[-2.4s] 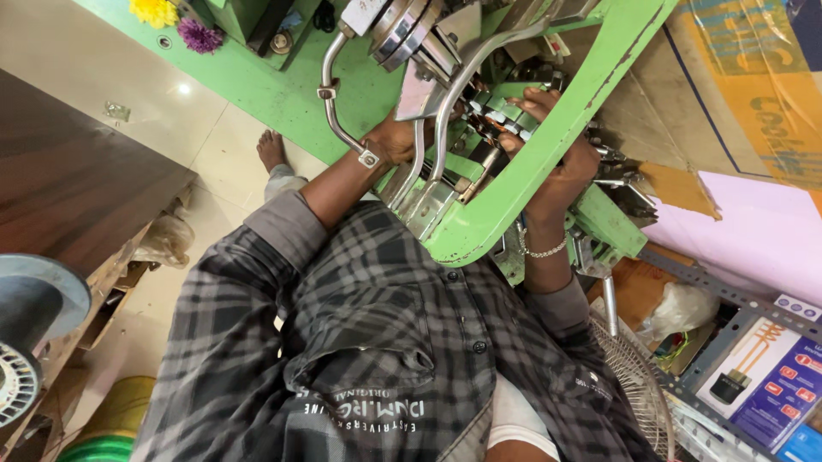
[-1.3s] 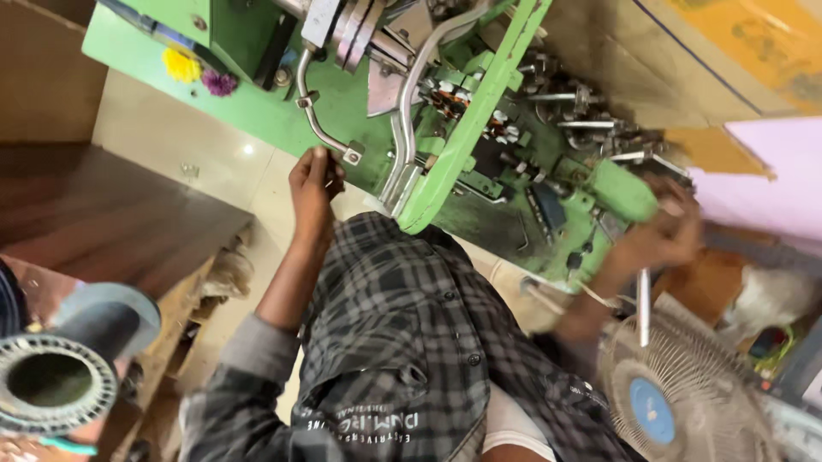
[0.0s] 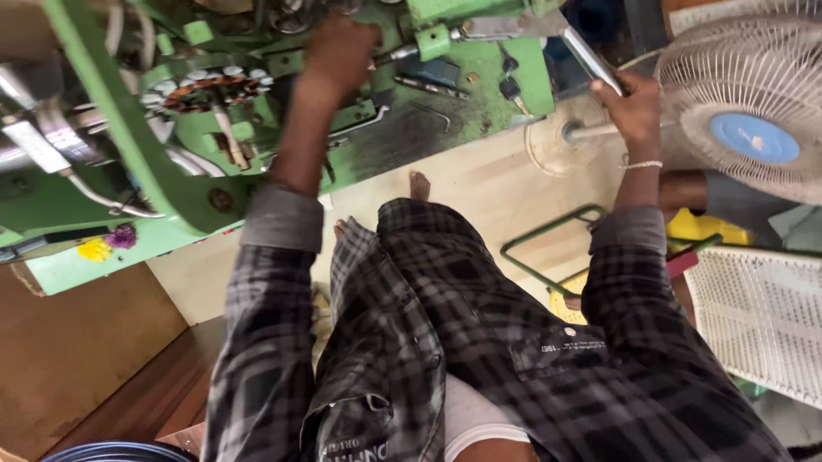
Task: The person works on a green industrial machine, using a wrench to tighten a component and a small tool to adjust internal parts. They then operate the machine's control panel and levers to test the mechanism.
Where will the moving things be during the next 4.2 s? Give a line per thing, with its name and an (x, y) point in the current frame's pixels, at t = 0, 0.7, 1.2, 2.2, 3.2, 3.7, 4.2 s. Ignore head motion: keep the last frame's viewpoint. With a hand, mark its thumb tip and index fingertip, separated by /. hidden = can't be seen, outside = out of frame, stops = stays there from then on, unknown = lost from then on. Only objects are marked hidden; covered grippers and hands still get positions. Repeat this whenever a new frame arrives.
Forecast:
chrome lever handle: (593, 64) (584, 63) (532, 95) stops
curved steel winding arm: (92, 198) (92, 198) (92, 198) (85, 214) (75, 206) (62, 210) (101, 211)
left hand: (366, 53)/(372, 44) (376, 65)/(384, 48) (258, 243)/(253, 237) (187, 166)/(177, 166) (172, 160)/(156, 159) (165, 183)/(136, 178) (200, 188)/(186, 179)
right hand: (594, 81)/(600, 81) (588, 86)/(583, 102) (572, 91)/(573, 88) (264, 121)/(256, 108) (200, 149)/(186, 124) (201, 157)/(188, 125) (210, 176)/(178, 148)

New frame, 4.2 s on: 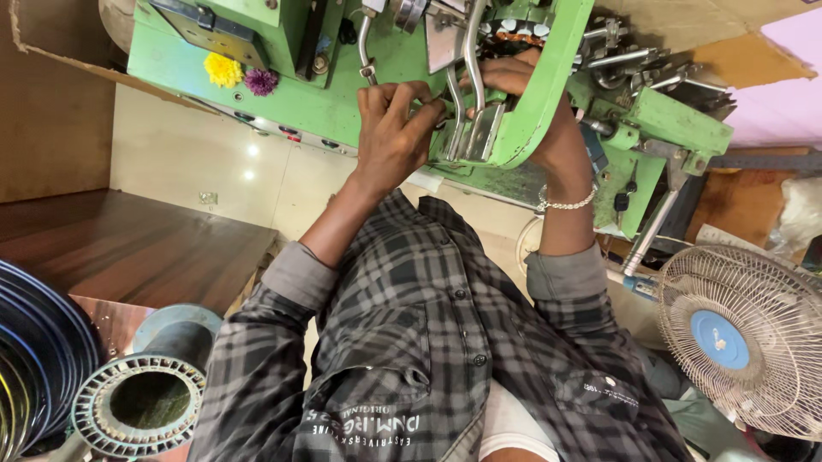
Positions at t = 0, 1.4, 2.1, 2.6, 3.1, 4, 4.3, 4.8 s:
curved steel winding arm: (369, 73) hidden (395, 70) (403, 69) (377, 93) (316, 16) stops
left hand: (432, 117)/(442, 104) (396, 15)/(386, 19) (441, 164)/(453, 132) (430, 142)/(455, 116) outside (365, 126)/(360, 87) (313, 108)/(300, 82) (223, 23)/outside
right hand: (468, 120)/(474, 81) (619, 19)/(621, 23) (547, 150)/(547, 157) (548, 123)/(548, 134) (561, 83)/(546, 93) unknown

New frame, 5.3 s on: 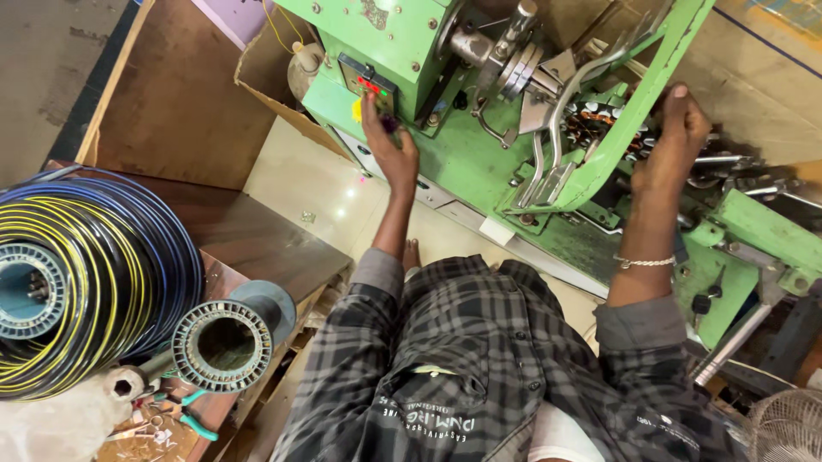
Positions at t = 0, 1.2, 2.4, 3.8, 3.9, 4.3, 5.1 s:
left hand: (397, 129)/(364, 92) (394, 107)/(359, 90) (386, 115)/(353, 71) (385, 107)/(346, 67) (385, 108)/(346, 66) (384, 103)/(345, 61) (372, 100)/(332, 71)
right hand: (683, 85)/(656, 88) (666, 80)/(643, 71) (637, 62)/(618, 73) (644, 55)/(625, 64) (643, 54)/(626, 61) (644, 56)/(628, 63) (643, 64)/(633, 61)

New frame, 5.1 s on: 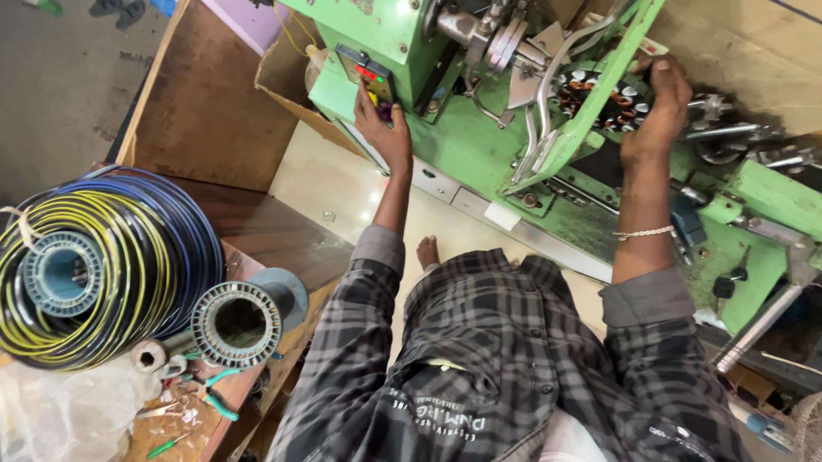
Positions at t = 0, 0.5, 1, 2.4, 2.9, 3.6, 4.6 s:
left hand: (399, 110)/(362, 83) (390, 114)/(356, 81) (397, 119)/(356, 83) (404, 117)/(360, 84) (390, 113)/(354, 78) (417, 178)/(398, 179) (483, 230)/(483, 227)
right hand: (667, 66)/(657, 64) (657, 69)/(642, 71) (661, 66)/(645, 72) (662, 69)/(643, 75) (663, 71)/(645, 74) (678, 71)/(678, 54) (711, 52)/(698, 33)

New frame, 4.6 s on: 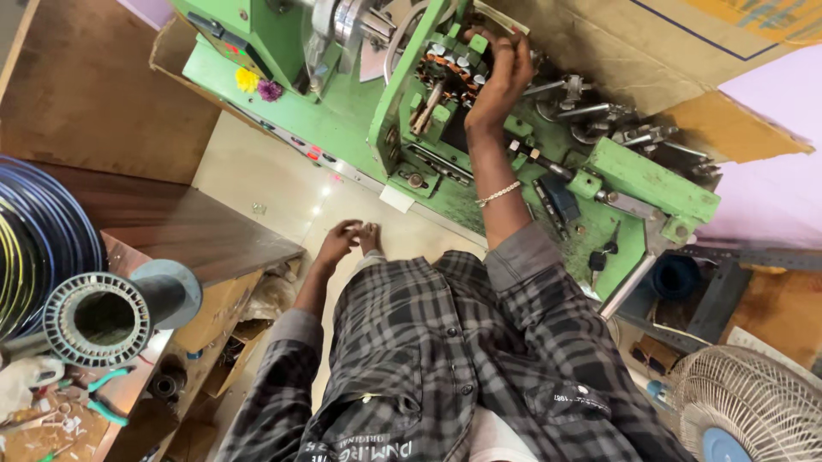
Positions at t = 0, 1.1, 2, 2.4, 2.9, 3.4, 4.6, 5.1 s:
left hand: (356, 221)/(361, 218) (331, 279)/(326, 272) (342, 412)/(363, 393) (348, 432)/(347, 408) (334, 416)/(324, 401) (328, 375)/(326, 366) (382, 180)/(403, 196) (381, 178)/(397, 191)
right hand: (506, 41)/(494, 21) (506, 43)/(485, 30) (508, 45)/(492, 33) (511, 60)/(502, 46) (535, 60)/(537, 46) unknown

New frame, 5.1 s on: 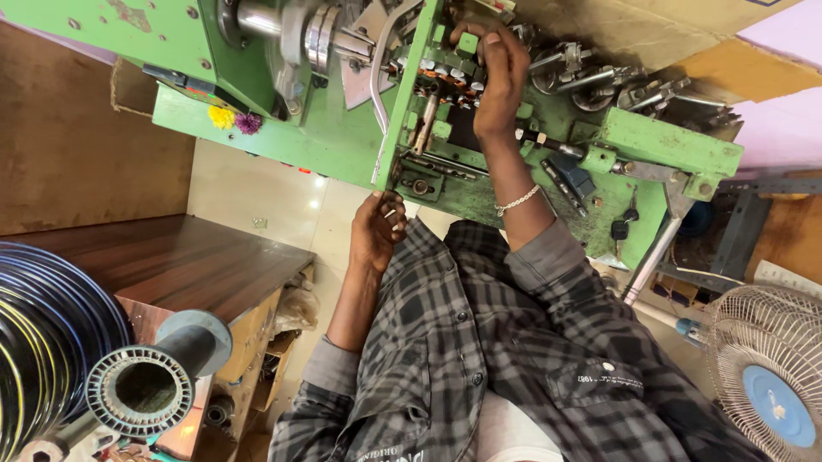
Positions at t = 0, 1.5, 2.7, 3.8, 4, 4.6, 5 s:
left hand: (376, 192)/(395, 200) (379, 194)/(392, 206) (396, 243)/(397, 241) (383, 251)/(392, 254) (381, 252)/(390, 255) (378, 254)/(389, 254) (370, 248)/(370, 239)
right hand: (493, 38)/(461, 39) (502, 51)/(496, 42) (496, 35)/(464, 36) (491, 44)/(479, 58) (502, 42)/(496, 45) (527, 27)/(519, 21) (520, 21)/(515, 7)

